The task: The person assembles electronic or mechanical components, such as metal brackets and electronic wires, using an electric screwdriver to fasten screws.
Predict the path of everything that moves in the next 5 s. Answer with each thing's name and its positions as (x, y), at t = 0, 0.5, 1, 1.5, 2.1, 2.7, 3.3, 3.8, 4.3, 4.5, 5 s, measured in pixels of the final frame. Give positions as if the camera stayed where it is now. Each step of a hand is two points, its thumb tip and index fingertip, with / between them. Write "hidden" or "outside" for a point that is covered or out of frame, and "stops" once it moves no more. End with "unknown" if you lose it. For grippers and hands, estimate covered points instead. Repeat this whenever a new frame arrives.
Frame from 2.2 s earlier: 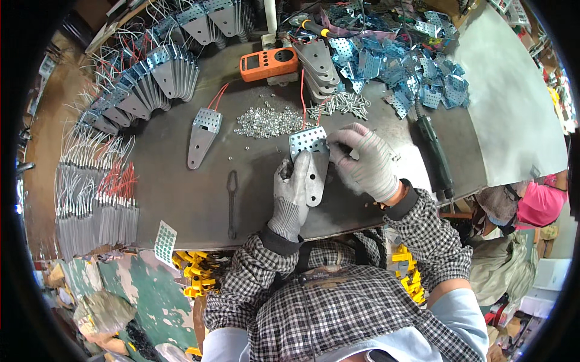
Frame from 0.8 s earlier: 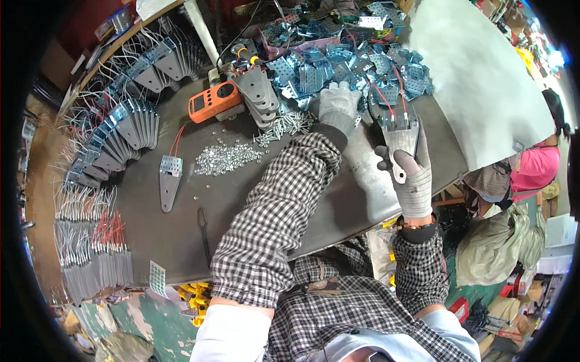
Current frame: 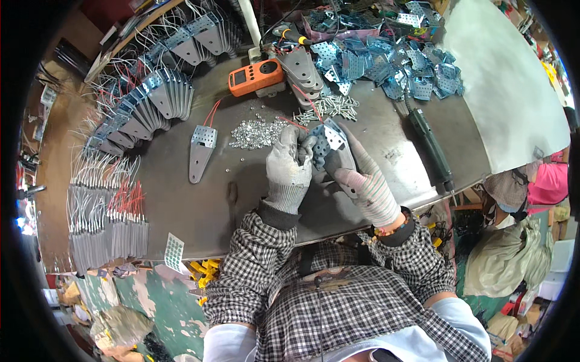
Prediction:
gray tapered metal plate assembly with red wires: (339, 156) (319, 164) (303, 170) (302, 170) (304, 165) (307, 172) stops
dark green electric screwdriver: (430, 147) (430, 147) (430, 147) (430, 147) (430, 147) (430, 147) (404, 141) (384, 139) (382, 138) stops
blue perforated metal bracket: (322, 143) (309, 148) (297, 147) (304, 149) (302, 150) (290, 152) (297, 150) stops
left hand: (310, 143)/(307, 141) (295, 144)/(292, 145) (305, 143)/(304, 142) (239, 158)/(239, 157) (302, 169)/(298, 163) (296, 171)/(298, 158) (298, 171)/(301, 157) (298, 171)/(296, 155) (287, 170)/(287, 153) (295, 175)/(293, 161) (301, 174)/(294, 162)
right hand: (344, 174)/(340, 130) (334, 181)/(328, 138) (315, 187)/(318, 150) (316, 188)/(318, 150) (315, 190)/(316, 151) (348, 171)/(356, 145) (422, 125)/(412, 112) (398, 121)/(391, 115) stops

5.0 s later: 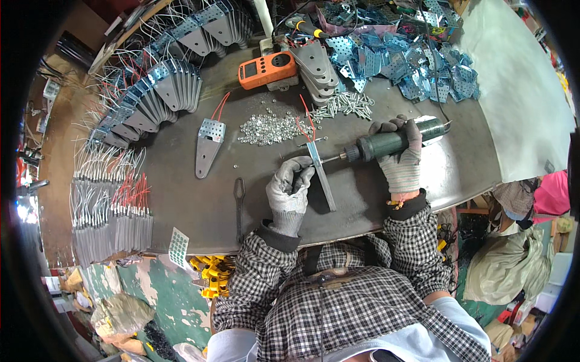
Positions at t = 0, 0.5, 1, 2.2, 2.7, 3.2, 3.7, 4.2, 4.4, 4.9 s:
gray tapered metal plate assembly with red wires: (321, 174) (322, 172) (323, 171) (321, 177) (300, 183) (300, 183) (318, 177) stops
blue perforated metal bracket: (310, 149) (311, 149) (308, 149) (322, 186) (314, 191) stops
left hand: (312, 173)/(305, 160) (325, 174)/(311, 160) (319, 163)/(311, 168) (334, 200)/(322, 161) (237, 163)/(237, 159) (268, 174)/(268, 174) (309, 176)/(307, 168) (311, 178)/(312, 172) (309, 178)/(308, 171) (308, 178)/(303, 169)
right hand: (412, 123)/(404, 120) (411, 123)/(402, 117) (412, 119)/(400, 108) (418, 133)/(405, 123) (411, 133)/(400, 123) (409, 133)/(398, 121) (418, 130)/(406, 118) (418, 132)/(406, 119) (416, 132)/(404, 120) (412, 134)/(402, 126)

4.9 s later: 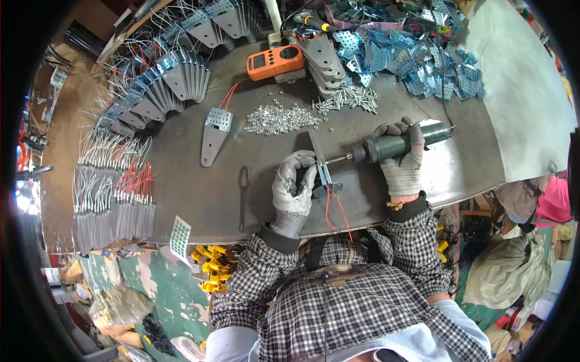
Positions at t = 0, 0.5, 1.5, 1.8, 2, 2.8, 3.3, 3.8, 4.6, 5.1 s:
gray tapered metal plate assembly with red wires: (322, 164) (323, 164) (325, 163) (325, 163) (326, 161) (326, 161) (323, 160) (321, 161) (298, 142) (213, 131)
dark green electric screwdriver: (401, 144) (400, 145) (401, 147) (401, 147) (402, 146) (403, 145) (403, 140) (410, 130) (459, 137) (455, 133)
left hand: (313, 169)/(308, 160) (313, 166)/(311, 155) (313, 168)/(311, 161) (315, 168)/(313, 159) (315, 169)/(314, 159) (315, 166)/(313, 159) (312, 156)/(316, 161) (304, 156)/(309, 154) (285, 163)/(294, 123) (218, 154)/(194, 137)
right hand: (416, 127)/(406, 120) (417, 130)/(406, 121) (421, 133)/(409, 123) (420, 134)/(408, 123) (421, 134)/(409, 122) (421, 133)/(409, 124) (417, 126)/(407, 113) (409, 120)/(405, 113) (457, 138)/(468, 127) (374, 129)/(376, 110)

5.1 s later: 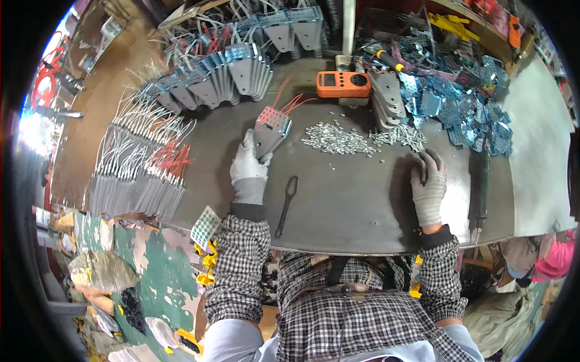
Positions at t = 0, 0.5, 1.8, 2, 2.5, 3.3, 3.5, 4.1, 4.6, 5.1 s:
gray tapered metal plate assembly with red wires: hidden hidden (366, 202) (356, 197) (358, 190) (362, 188) (366, 185) (392, 201) (438, 172) (474, 191)
left hand: (266, 155)/(247, 131) (156, 182)/(136, 176) (365, 192)/(376, 190) (354, 187)/(367, 186) (355, 182)/(366, 183) (353, 177)/(364, 176) (362, 174)/(374, 175) (391, 191)/(397, 184) (414, 173)/(414, 164) (444, 104)/(446, 95)
right hand: (419, 169)/(425, 153) (414, 176)/(419, 158) (399, 170)/(405, 161) (419, 154)/(423, 151) (423, 158)/(421, 151) (386, 179)/(386, 170) (391, 184)/(385, 170) (392, 178)/(395, 170) (433, 197)/(443, 161) (473, 209)/(483, 178)

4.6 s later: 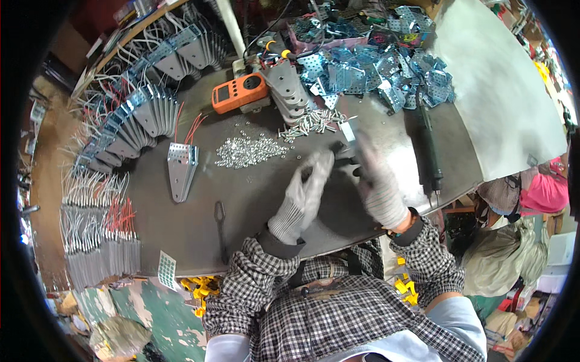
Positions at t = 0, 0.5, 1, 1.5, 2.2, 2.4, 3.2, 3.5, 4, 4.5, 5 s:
gray tapered metal plate assembly with red wires: (356, 150) (408, 155) (328, 178) (363, 164) (365, 159) (347, 165) (312, 183) (297, 188) stops
blue perforated metal bracket: hidden hidden (313, 160) (332, 133) (330, 132) (331, 147) (300, 162) (280, 166) (287, 169) stops
blue perforated metal bracket: hidden hidden hidden (341, 147) (335, 149) (334, 149) stops
left hand: (326, 162)/(329, 150) (347, 73)/(348, 63) (297, 158)/(295, 153) (312, 133)/(313, 129) (308, 132)/(310, 117) (312, 144)/(312, 136) (284, 159)/(284, 155) (288, 164)/(284, 164) (262, 196)/(248, 164) (263, 184)/(266, 178) (274, 183)/(278, 180)
right hand: (361, 177)/(357, 137) (410, 177)/(417, 136) (339, 204)/(329, 151) (355, 186)/(365, 142) (360, 185)/(372, 138) (351, 191)/(357, 139) (319, 208)/(315, 156) (301, 211)/(299, 169) stops

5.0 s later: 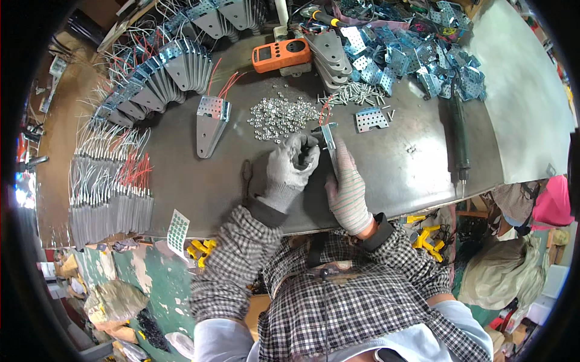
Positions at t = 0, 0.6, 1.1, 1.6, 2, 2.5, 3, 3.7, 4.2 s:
dark green electric screwdriver: (459, 139) (459, 139) (459, 139) (447, 139) (412, 136) (408, 135) (406, 136) (405, 127) (426, 140)
gray tapered metal plate assembly with red wires: (333, 154) (330, 154) (326, 161) (329, 161) (331, 161) (330, 161) (330, 160) (326, 162) (318, 162)
blue perforated metal bracket: (324, 135) (323, 135) (319, 133) (322, 132) (324, 134) (323, 134) (323, 134) (324, 138) (307, 151)
left hand: (310, 147)/(313, 145) (322, 155)/(319, 146) (316, 154)/(320, 142) (319, 153)/(323, 140) (320, 155)/(325, 141) (319, 156)/(317, 138) (331, 161)/(318, 133) (309, 131)/(326, 142) (299, 159)/(313, 160)
right hand: (335, 178)/(339, 139) (335, 179)/(340, 139) (402, 150)/(415, 129) (461, 131)/(452, 114) (428, 123)/(419, 112) (422, 120)/(416, 115) (418, 122)/(412, 115) (420, 116)/(408, 102) (443, 131)/(433, 113)

